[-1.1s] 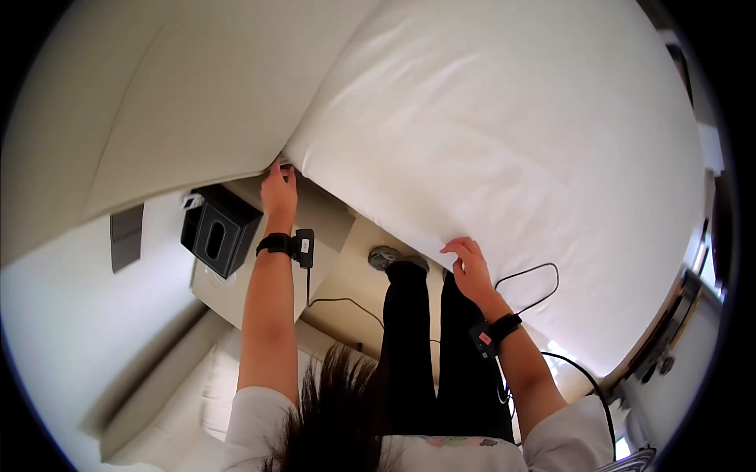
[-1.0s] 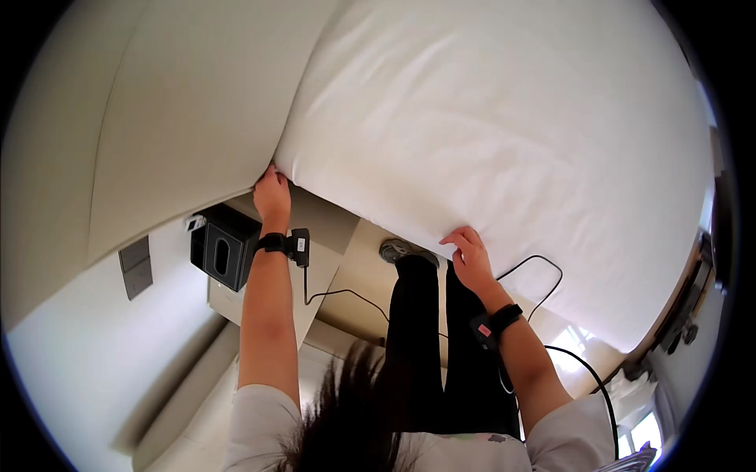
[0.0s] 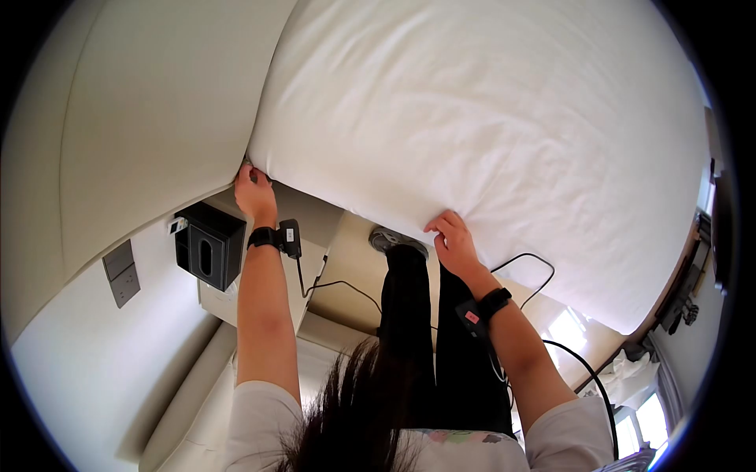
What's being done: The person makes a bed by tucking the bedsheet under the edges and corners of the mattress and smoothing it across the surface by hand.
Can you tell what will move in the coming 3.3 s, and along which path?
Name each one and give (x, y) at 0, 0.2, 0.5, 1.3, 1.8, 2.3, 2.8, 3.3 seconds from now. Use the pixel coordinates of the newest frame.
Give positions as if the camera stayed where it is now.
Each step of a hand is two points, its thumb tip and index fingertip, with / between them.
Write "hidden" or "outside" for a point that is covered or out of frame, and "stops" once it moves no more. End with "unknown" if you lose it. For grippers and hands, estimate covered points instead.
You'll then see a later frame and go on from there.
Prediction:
white bedsheet: (478, 130) (476, 133) (488, 132) (596, 125) (614, 208) (617, 211) (626, 237) (616, 232)
left hand: (256, 169)/(254, 167) (256, 169)/(255, 168) (268, 168)/(250, 160) (409, 134)/(404, 103) (532, 276)/(551, 256) (552, 278)/(563, 257) (575, 267)/(575, 255) (593, 262)/(596, 253)
right hand: (443, 236)/(433, 231) (442, 235)/(431, 231) (453, 206)/(445, 177) (534, 227)/(555, 206) (577, 262)/(586, 246) (544, 369)/(542, 367) (590, 311)/(597, 300) (596, 338)/(600, 337)

